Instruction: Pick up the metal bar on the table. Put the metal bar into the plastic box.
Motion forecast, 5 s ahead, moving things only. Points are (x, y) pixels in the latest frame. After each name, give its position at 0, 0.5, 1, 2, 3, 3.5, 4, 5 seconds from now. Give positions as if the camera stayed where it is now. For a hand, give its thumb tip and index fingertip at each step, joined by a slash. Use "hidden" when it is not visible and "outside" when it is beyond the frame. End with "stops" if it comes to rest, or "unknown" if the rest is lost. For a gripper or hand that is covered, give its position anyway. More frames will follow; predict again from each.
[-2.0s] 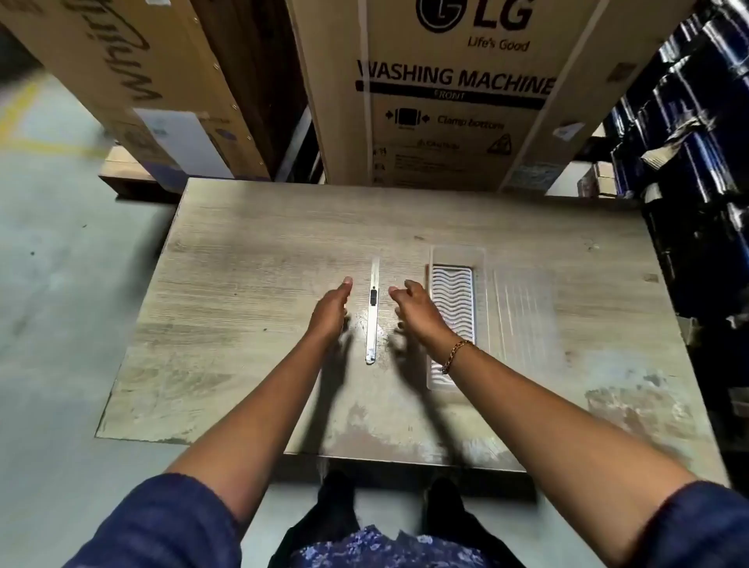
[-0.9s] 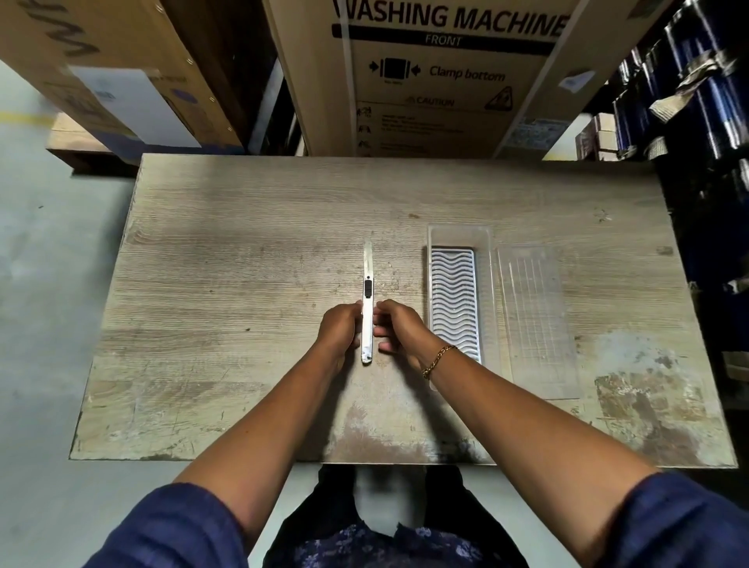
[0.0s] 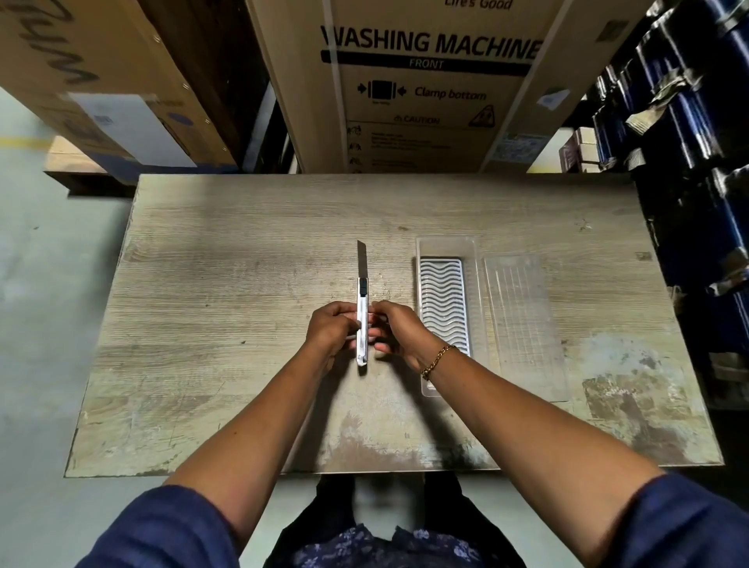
silver metal utility knife (metal bar): (363, 320) (377, 300) (390, 297) (397, 297) (400, 290) (402, 290) (409, 294) (450, 305)
left hand: (354, 329)/(362, 314) (372, 310)/(376, 293) (384, 306)/(389, 288) (391, 305)/(397, 283) (395, 301)/(398, 278) (395, 300)/(399, 277) (402, 304)/(407, 283) (444, 306)/(448, 294)
right hand: (374, 305)/(364, 312) (380, 255)/(378, 261) (388, 257)/(390, 254) (395, 273)/(398, 271) (402, 298)/(400, 291) (403, 305)/(403, 299) (412, 313)/(409, 304) (474, 289)/(452, 284)

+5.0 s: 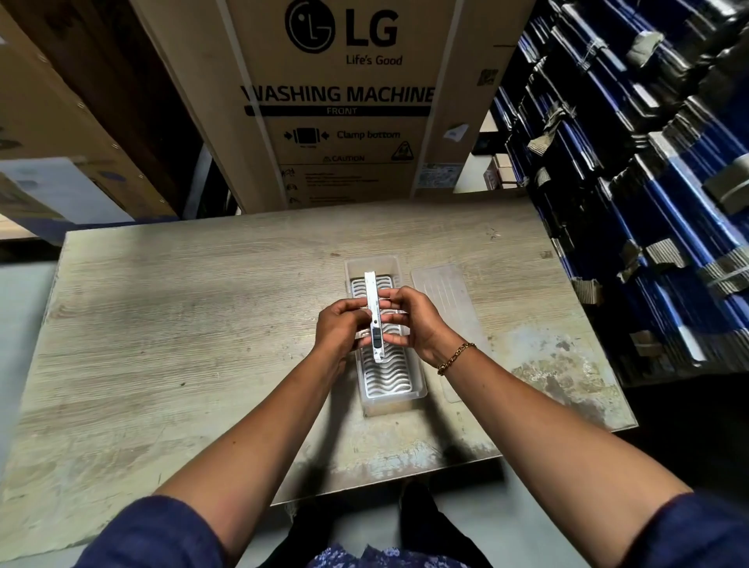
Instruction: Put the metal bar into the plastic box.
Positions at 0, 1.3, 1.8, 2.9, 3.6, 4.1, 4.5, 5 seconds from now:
silver metal utility knife (metal bar): (374, 316) (379, 327) (380, 332) stops
left hand: (369, 317)/(372, 306) (360, 287)/(395, 306) (362, 287)/(402, 308) (368, 295)/(398, 324) (367, 291)/(400, 315) (409, 284)/(426, 303) (431, 306)/(432, 326) (436, 312)/(435, 335)
right hand: (393, 298)/(375, 296) (387, 306)/(378, 313) (387, 312)/(378, 319) (385, 310)/(371, 322) (383, 309)/(376, 318) (426, 298)/(422, 293) (480, 318)/(473, 319) (484, 341)/(482, 343)

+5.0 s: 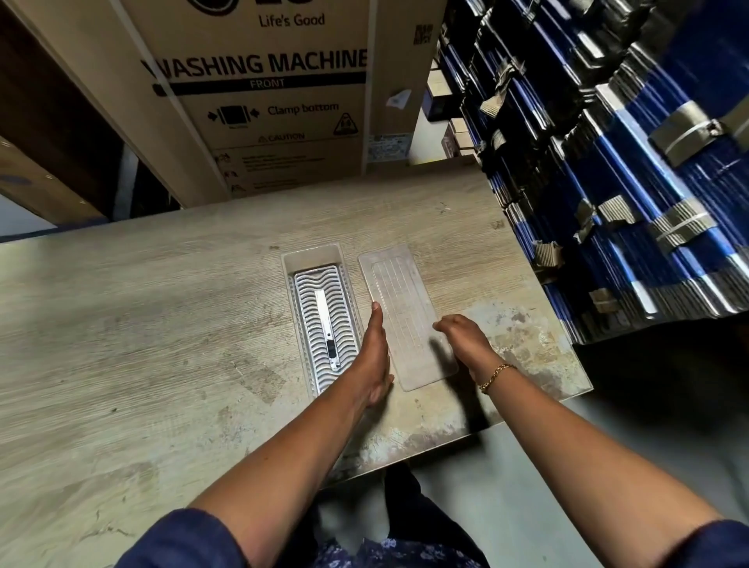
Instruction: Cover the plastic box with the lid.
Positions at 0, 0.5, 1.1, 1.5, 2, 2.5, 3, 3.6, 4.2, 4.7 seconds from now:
translucent plastic lid: (406, 314) (413, 312) (373, 273) (329, 295) (328, 312) (327, 317) stops
left hand: (378, 302)/(385, 324) (383, 296)/(406, 320) (352, 305)/(347, 292) (306, 341)/(300, 326) (305, 354)/(300, 339) (305, 360)/(299, 344) (303, 362)/(299, 344) (324, 350)/(303, 317) (324, 352)/(301, 320) (315, 318)/(295, 285)
right hand: (436, 324)/(435, 326) (450, 335)/(442, 319) (411, 309)/(406, 287) (369, 328)/(362, 308) (366, 342)/(361, 323) (366, 349)/(361, 328) (366, 353)/(362, 332) (336, 342)/(341, 304) (337, 345)/(342, 306) (328, 311)/(337, 272)

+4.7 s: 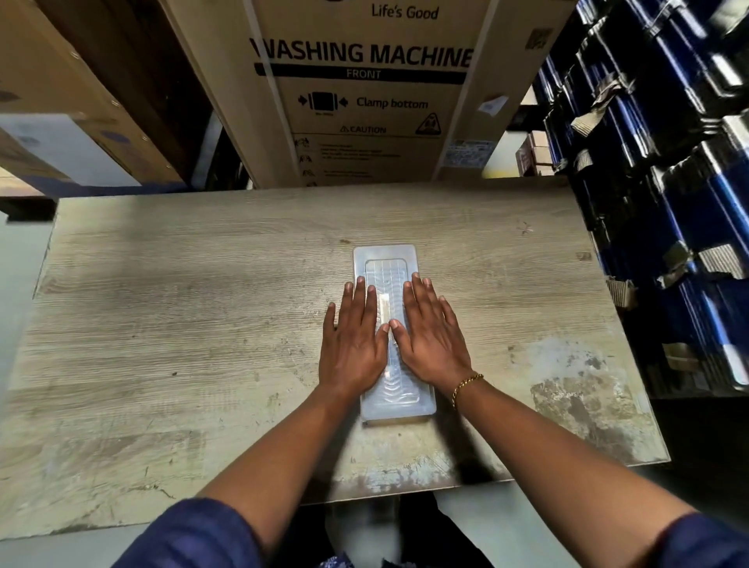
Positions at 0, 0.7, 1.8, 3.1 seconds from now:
left hand: (381, 324)/(366, 286) (379, 322)/(363, 283) (381, 288)/(367, 252) (362, 312)/(340, 269)
right hand: (396, 320)/(410, 280) (394, 318)/(408, 280) (392, 284)/(403, 248) (413, 315)/(428, 269)

